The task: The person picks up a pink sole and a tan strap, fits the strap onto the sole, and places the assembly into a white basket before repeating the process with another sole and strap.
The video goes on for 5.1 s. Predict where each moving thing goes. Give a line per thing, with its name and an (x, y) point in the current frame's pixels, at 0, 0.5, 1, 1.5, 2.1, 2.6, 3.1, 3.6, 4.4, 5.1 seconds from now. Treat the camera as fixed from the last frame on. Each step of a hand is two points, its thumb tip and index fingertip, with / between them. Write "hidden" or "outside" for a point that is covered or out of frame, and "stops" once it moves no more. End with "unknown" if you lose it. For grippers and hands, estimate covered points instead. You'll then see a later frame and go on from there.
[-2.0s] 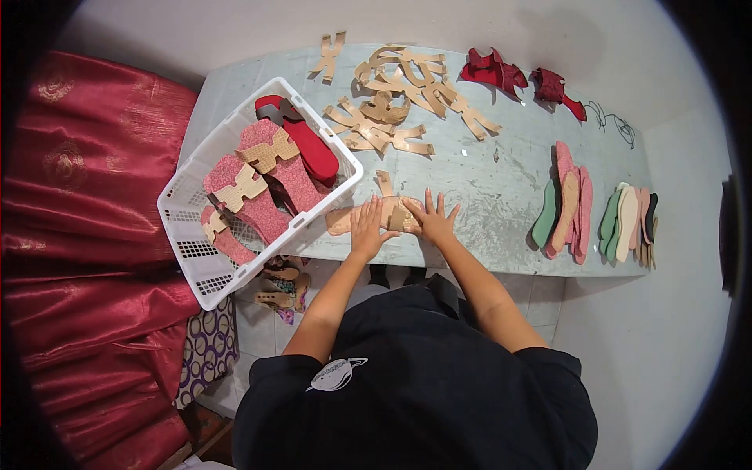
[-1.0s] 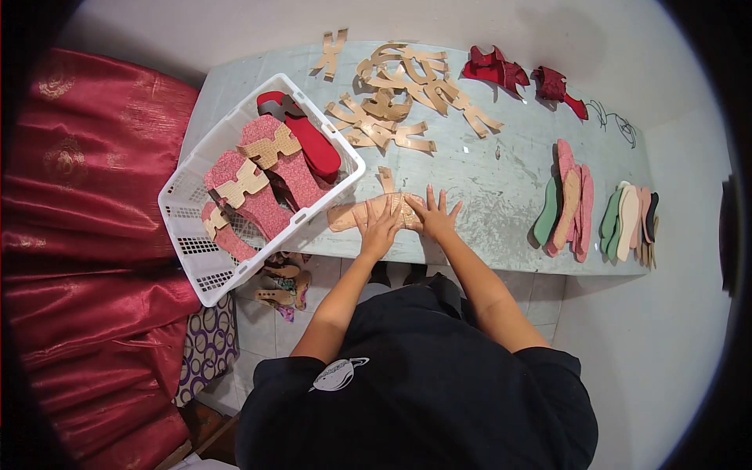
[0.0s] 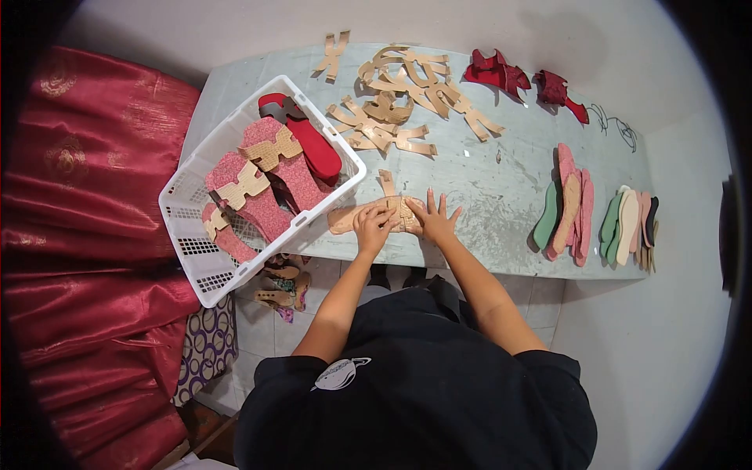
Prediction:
left hand: (396, 223)/(393, 208) (395, 222)/(396, 208) (394, 222)/(393, 209) (399, 219)/(391, 193) (401, 219)/(396, 195) (400, 220)/(400, 209) (400, 219)/(399, 209) (396, 222)/(399, 210) (397, 222)/(384, 187) (394, 217)/(392, 185)

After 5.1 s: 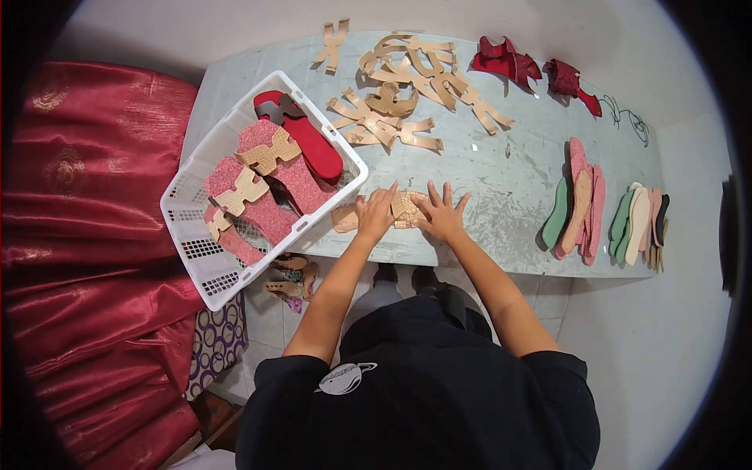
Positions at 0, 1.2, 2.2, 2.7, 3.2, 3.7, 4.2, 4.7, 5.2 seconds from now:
pink glitter sole with tan underside: (380, 211) (380, 212) (380, 213) (380, 208) (381, 206) (384, 202) (391, 219) (373, 223) (333, 260)
tan H-shaped strap: (402, 208) (403, 208) (402, 210) (409, 206) (408, 202) (414, 197) (415, 208) (375, 210) (337, 237)
left hand: (399, 215)/(396, 183) (398, 218)/(399, 209) (402, 232)/(398, 210) (400, 217)/(409, 199) (400, 213)/(416, 203) (402, 201)/(416, 194) (406, 215)/(412, 201) (371, 206)/(361, 188) (332, 235)/(322, 228)
right hand: (414, 223)/(415, 199) (415, 223)/(415, 199) (414, 224)/(415, 199) (418, 212)/(417, 196) (419, 206)/(416, 195) (422, 207)/(417, 195) (427, 221)/(421, 205) (399, 211)/(391, 194) (355, 235)/(348, 224)

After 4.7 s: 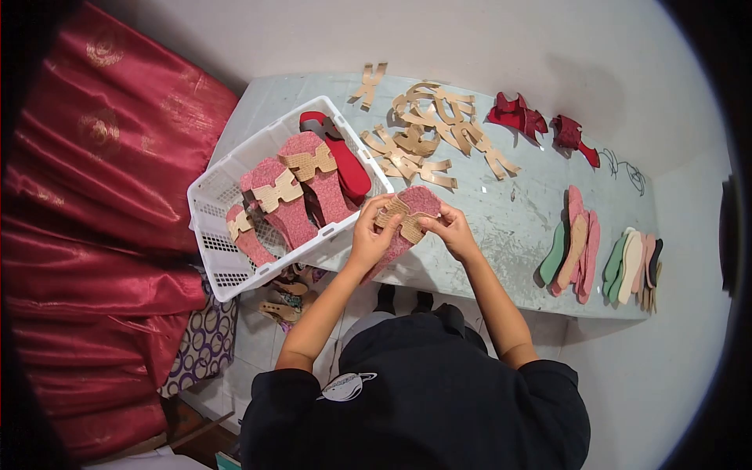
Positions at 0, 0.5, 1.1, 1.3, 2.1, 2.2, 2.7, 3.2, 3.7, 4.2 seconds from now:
pink glitter sole with tan underside: (397, 230) (362, 255) (323, 250) (309, 250) (298, 263) (301, 260) (310, 270) (274, 275) (216, 236) (252, 236)
tan H-shaped strap: (401, 220) (371, 233) (329, 237) (314, 238) (324, 267) (326, 265) (327, 277) (292, 281) (210, 217) (244, 219)
left hand: (398, 216)/(391, 199) (362, 234)/(354, 227) (317, 243)/(308, 238) (302, 246)/(292, 243) (296, 291)/(293, 287) (299, 291)/(299, 285) (303, 302)/(302, 293) (270, 309)/(271, 298) (198, 226)/(193, 222) (238, 219)/(233, 218)
right hand: (421, 222)/(415, 209) (383, 234)/(378, 225) (334, 239)/(327, 223) (318, 240)/(311, 228) (330, 278)/(315, 263) (332, 275)/(317, 260) (329, 279)/(321, 274) (290, 283)/(282, 285) (263, 250)/(244, 227) (264, 277)/(252, 265)

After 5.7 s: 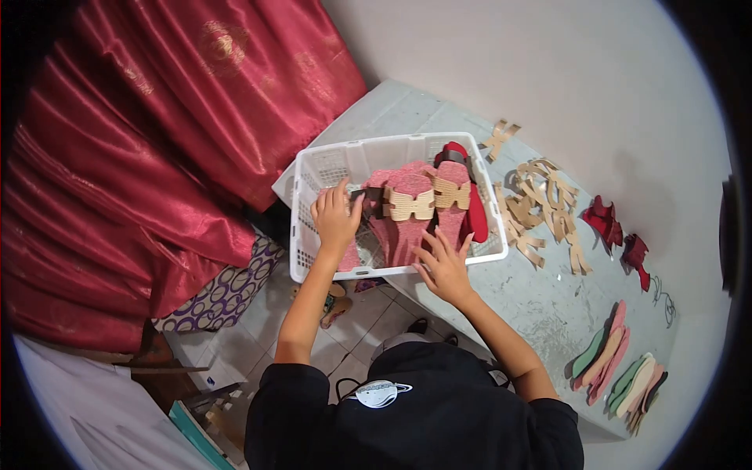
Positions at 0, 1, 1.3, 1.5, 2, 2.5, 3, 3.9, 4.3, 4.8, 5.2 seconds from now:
pink glitter sole with tan underside: (347, 243) (343, 225) stops
pink glitter sole with tan underside: (604, 356) (604, 356) (604, 356) (604, 360) (609, 362) (581, 308) (534, 273) (488, 239) (488, 239) (509, 251) (527, 299)
tan H-shaped strap: (513, 226) (513, 226) (513, 226) (513, 226) (513, 226) (513, 226) (513, 226) (513, 226) (527, 224) (588, 261) (589, 312)
left hand: (363, 204)/(345, 182) (576, 360)/(593, 351) (566, 383)/(583, 375) (564, 378)/(580, 370) (590, 349)/(581, 351) (579, 312)/(577, 302) (533, 280)/(530, 266) (486, 245)/(481, 234) (486, 245)/(481, 232) (509, 252)/(506, 237) (531, 298)/(535, 288)
right hand: (419, 266)/(416, 250) (581, 366)/(591, 359) (570, 385)/(580, 376) (570, 384)/(580, 378) (595, 387)/(609, 379) (566, 357)/(578, 353) (551, 323)/(558, 312) (511, 265)/(506, 254) (542, 233)/(537, 218) (604, 245)/(604, 231) (602, 288)/(597, 270)

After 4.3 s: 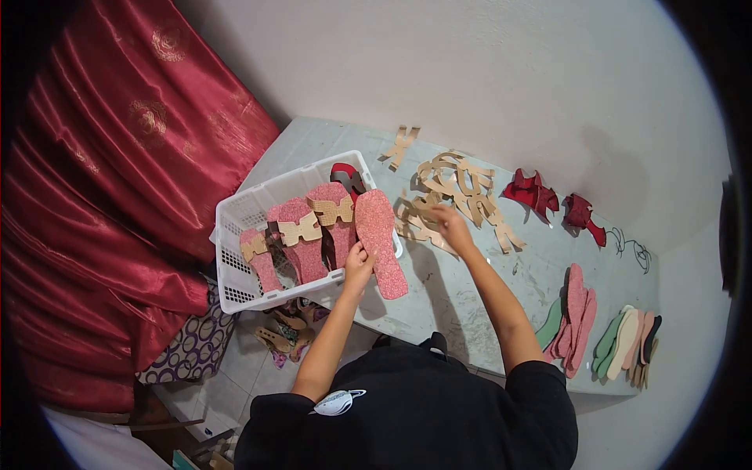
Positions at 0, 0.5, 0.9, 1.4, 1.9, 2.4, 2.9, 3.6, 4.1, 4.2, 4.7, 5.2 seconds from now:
pink glitter sole with tan underside: (380, 243) (403, 249) (435, 291) (429, 314) (433, 300) (428, 305) (429, 307) (429, 307) (430, 308) (429, 309) stops
tan H-shaped strap: (425, 219) (488, 235) (496, 287) (470, 305) (450, 267) (440, 271) (443, 276) (441, 280) (442, 282) (441, 282) (437, 281) (431, 280)
left hand: (375, 249)/(371, 238) (397, 250)/(395, 237) (433, 289)/(440, 277) (429, 311)/(439, 301) (424, 303)/(427, 293) (419, 312)/(420, 300) (420, 314)/(425, 299) (419, 315)/(424, 299) (421, 316)/(426, 300) (421, 316)/(426, 300) (419, 318)/(426, 303) (418, 289)/(434, 286)
right hand: (440, 223)/(429, 210) (496, 214)/(494, 200) (496, 259)/(485, 242) (452, 260)/(446, 242) (488, 286)/(493, 271) (474, 297)/(473, 292) (479, 303)/(480, 295) (481, 304)/(482, 296) (450, 304)/(451, 283) (451, 304)/(448, 286) (444, 301)/(441, 287) (438, 306)/(433, 289)

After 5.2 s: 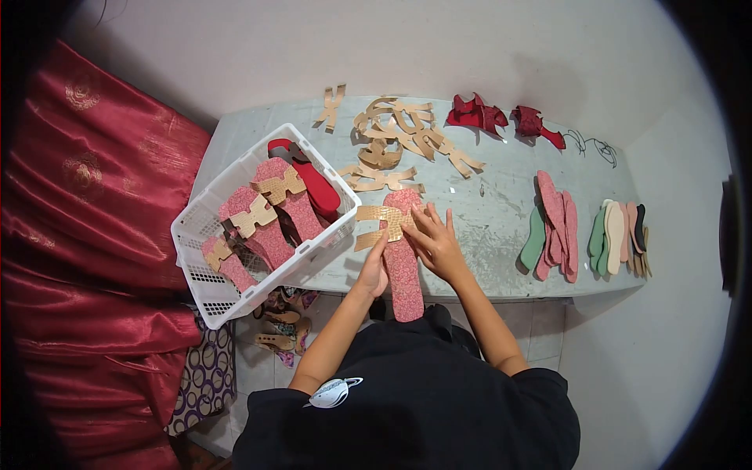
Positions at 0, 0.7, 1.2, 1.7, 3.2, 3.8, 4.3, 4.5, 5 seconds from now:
tan H-shaped strap: (399, 222) (408, 224) (409, 222) (402, 233) (406, 252) stops
left hand: (388, 234)/(404, 227) (399, 231)/(405, 224) (398, 229)/(409, 227) (403, 251)/(409, 231) (413, 299)/(411, 253) unknown
right hand: (415, 245)/(403, 229) (429, 235)/(457, 222) (429, 233)/(460, 221) (444, 252)/(464, 238) (429, 267)/(418, 243) (421, 266)/(425, 227) stops

